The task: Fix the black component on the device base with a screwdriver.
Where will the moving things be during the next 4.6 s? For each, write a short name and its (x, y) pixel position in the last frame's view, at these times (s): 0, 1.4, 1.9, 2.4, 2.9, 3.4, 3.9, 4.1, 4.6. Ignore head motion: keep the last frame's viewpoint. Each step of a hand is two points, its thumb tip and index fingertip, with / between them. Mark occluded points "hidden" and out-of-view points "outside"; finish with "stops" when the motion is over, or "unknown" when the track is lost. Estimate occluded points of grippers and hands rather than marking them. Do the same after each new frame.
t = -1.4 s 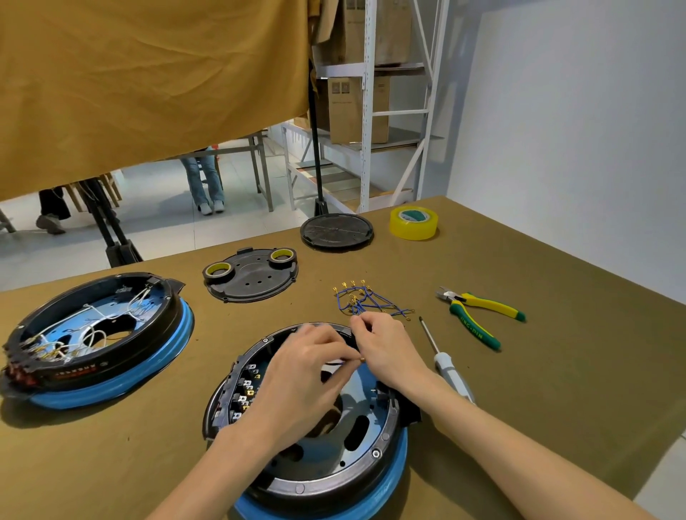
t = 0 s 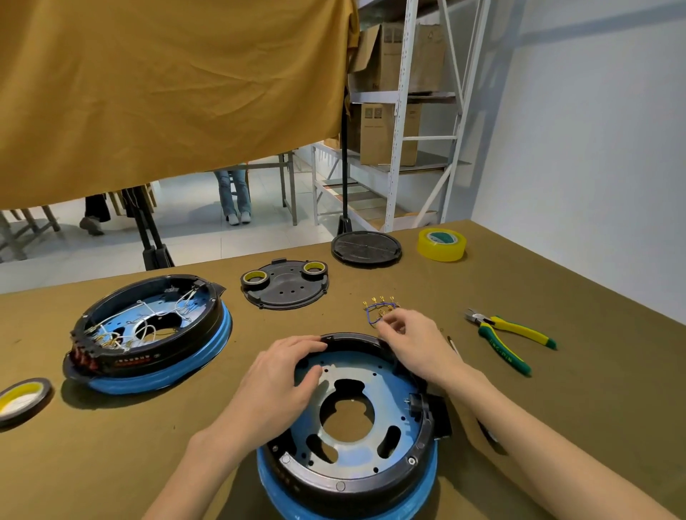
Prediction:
round black and blue device base: (349, 427) (336, 409) (339, 386) (341, 389) stops
screwdriver with pale handle: (472, 391) (472, 391) (472, 391) (476, 379) (454, 437) (464, 448) (460, 442) (458, 444) (461, 436)
left hand: (321, 360)/(330, 336) (294, 403)/(291, 431) (361, 416)/(349, 382) (379, 415)/(370, 388) (372, 424)/(369, 392) stops
right hand: (378, 321)/(377, 326) (336, 343)/(336, 344) (375, 397)/(373, 373) (468, 370)/(478, 372) (427, 424)/(449, 446) (414, 428)/(459, 463) (412, 424)/(454, 454) (410, 422)/(455, 457) (404, 424)/(449, 440)

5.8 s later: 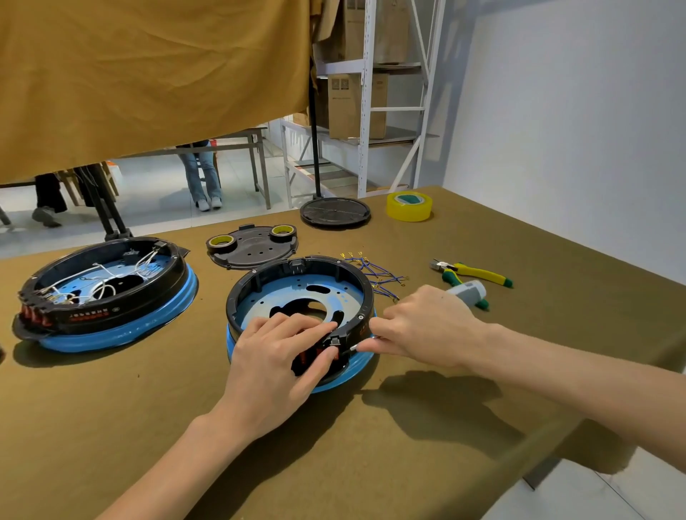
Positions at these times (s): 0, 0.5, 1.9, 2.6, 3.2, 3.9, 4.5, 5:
round black and blue device base: (301, 322) (301, 320) (302, 319) (305, 322) (304, 324) (291, 324) (281, 318) (279, 317)
screwdriver with pale handle: (420, 317) (405, 292) (386, 317) (419, 356) (423, 347) stops
black and red rocker switch: (336, 351) (336, 351) (336, 351) (336, 351) (335, 350) (340, 342) (351, 353) (403, 285)
left hand: (334, 346)/(331, 323) (332, 343)/(330, 321) (325, 338)/(331, 324) (325, 337)/(330, 324) (325, 340)/(330, 330) (323, 348)/(331, 322) (324, 330)/(328, 307) (321, 335)/(325, 310)
right hand: (359, 344)/(389, 332) (350, 338)/(358, 298) (347, 341)/(360, 318) (376, 382)/(380, 296) (316, 359)/(346, 363) (326, 344)/(348, 357) (343, 354)/(363, 367) (400, 286)/(408, 288)

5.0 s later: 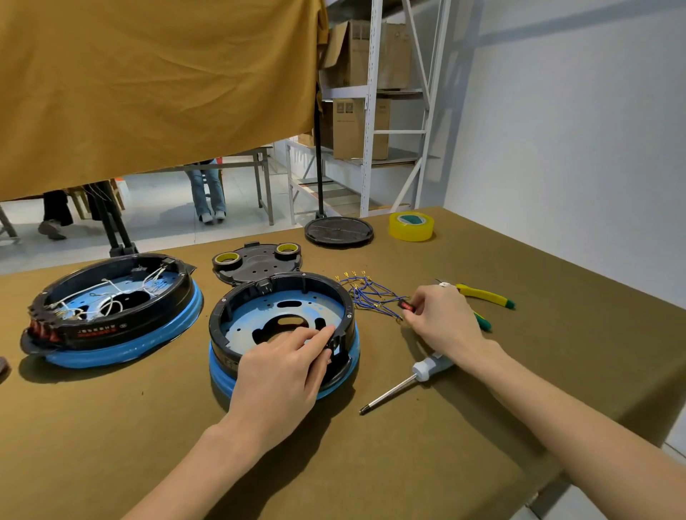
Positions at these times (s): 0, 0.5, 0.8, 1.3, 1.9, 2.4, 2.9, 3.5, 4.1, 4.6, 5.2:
screwdriver with pale handle: (420, 373) (420, 373) (426, 380) (406, 362) (404, 349) (395, 336) (395, 338) (394, 332) (397, 316) (402, 340) (396, 356)
left hand: (325, 355)/(330, 330) (326, 359)/(331, 333) (332, 363)/(336, 332) (323, 359)/(325, 331) (319, 360)/(325, 334) (320, 365)/(324, 340) (316, 370)/(324, 350) (313, 368)/(321, 352) stops
right hand: (403, 307)/(410, 308) (397, 320)/(407, 315) (401, 348)/(427, 373) (371, 349)/(410, 363) (363, 341)/(409, 347) (359, 339)/(408, 340) (361, 341)/(411, 344) (359, 341)/(408, 339) (346, 341)/(368, 329) (350, 348)/(360, 346) (350, 359)/(360, 362)

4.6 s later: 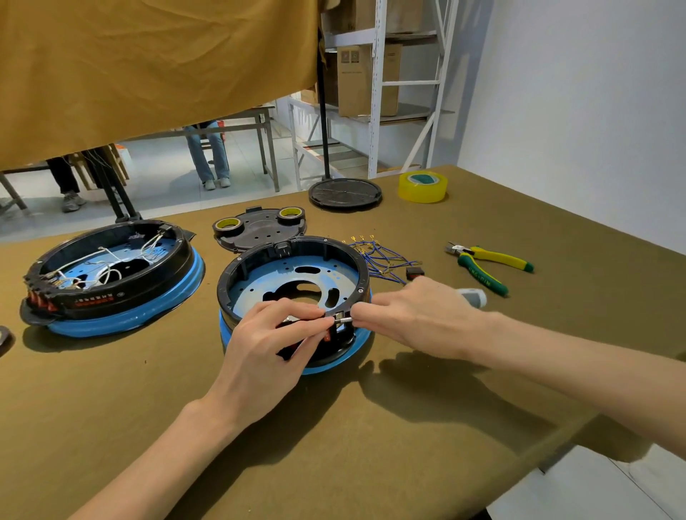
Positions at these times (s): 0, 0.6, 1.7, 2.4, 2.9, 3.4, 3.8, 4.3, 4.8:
screwdriver with pale handle: (413, 308) (405, 327) (411, 295) (386, 273) (387, 281) (388, 280) (383, 286) (389, 304) (418, 328)
right hand: (356, 316)/(366, 313) (356, 326)/(367, 329) (344, 295)/(362, 288) (319, 290)/(352, 290) (329, 305)/(358, 296) (316, 295)/(361, 298) (324, 283)/(364, 297) (346, 283)/(350, 290) (374, 304)/(376, 299)

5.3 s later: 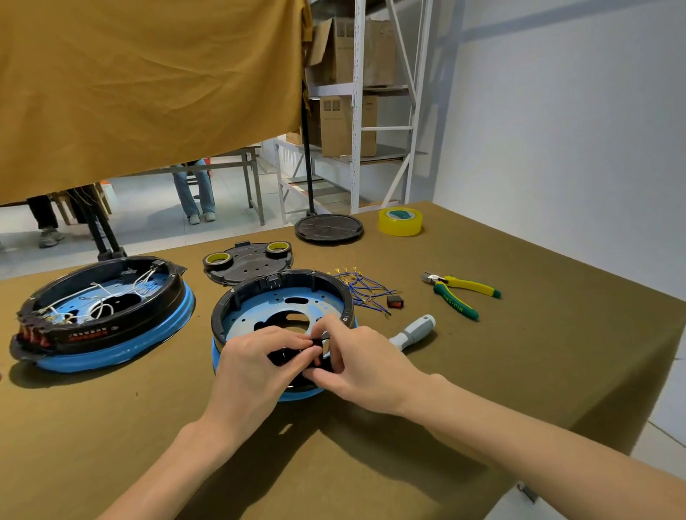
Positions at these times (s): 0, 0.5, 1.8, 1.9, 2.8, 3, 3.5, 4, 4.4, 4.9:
screwdriver with pale handle: (396, 342) (396, 342) (396, 342) (396, 342) (396, 342) (396, 342) (418, 354) (386, 344) stops
black and red rocker switch: (317, 359) (330, 350) (349, 340) (365, 312) (406, 300) stops
left hand: (314, 354)/(316, 340) (311, 370)/(324, 339) (319, 364)/(325, 335) (319, 365)/(324, 336) (321, 364)/(325, 337) (321, 365)/(325, 338) (311, 365)/(307, 336) (323, 351)/(316, 330) (318, 355)/(316, 328) (288, 350)/(311, 330)
right hand: (306, 367)/(309, 335) (319, 354)/(327, 344) (349, 345)/(362, 341) (363, 319)/(373, 313) (412, 301)/(407, 297) (391, 301)/(392, 300) (402, 322)/(425, 359) (377, 318)/(398, 347) (381, 316)/(396, 340) (381, 316)/(395, 338)

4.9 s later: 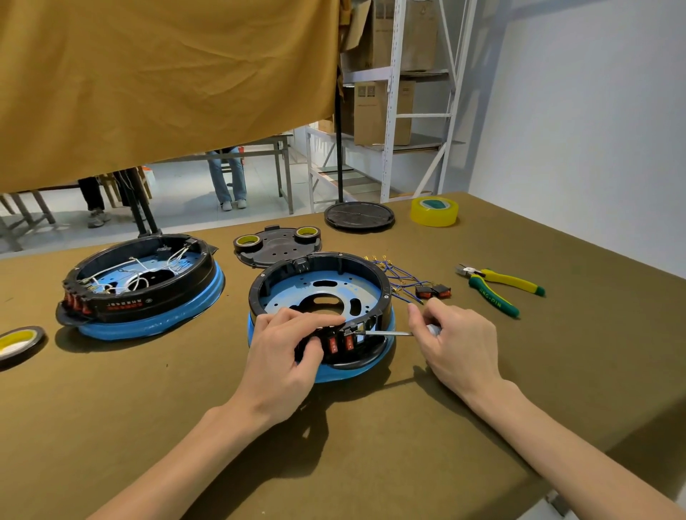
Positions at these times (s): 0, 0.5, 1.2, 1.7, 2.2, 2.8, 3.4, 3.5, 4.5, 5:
screwdriver with pale handle: (427, 332) (424, 335) (427, 337) (426, 324) (404, 312) (402, 322) (413, 334) (432, 349) (436, 339) (436, 339)
black and red rocker switch: (348, 342) (348, 342) (348, 342) (348, 342) (348, 342) (348, 342) (348, 342) (348, 342) (359, 351) (449, 272)
left hand: (315, 333)/(339, 314) (332, 338)/(343, 312) (339, 341)/(343, 318) (344, 340)/(343, 316) (343, 338)/(342, 317) (338, 333)/(340, 320) (336, 334)/(341, 322) (338, 334)/(342, 322) (320, 338)/(337, 321) (322, 340)/(338, 322)
right hand: (414, 305)/(427, 329) (408, 307)/(423, 341) (416, 309)/(428, 342) (402, 292)/(425, 325) (392, 281)/(388, 284) (386, 282)/(377, 295) (395, 300)/(394, 276) (406, 320)/(410, 288) (343, 348)/(360, 358) (447, 280)/(444, 274)

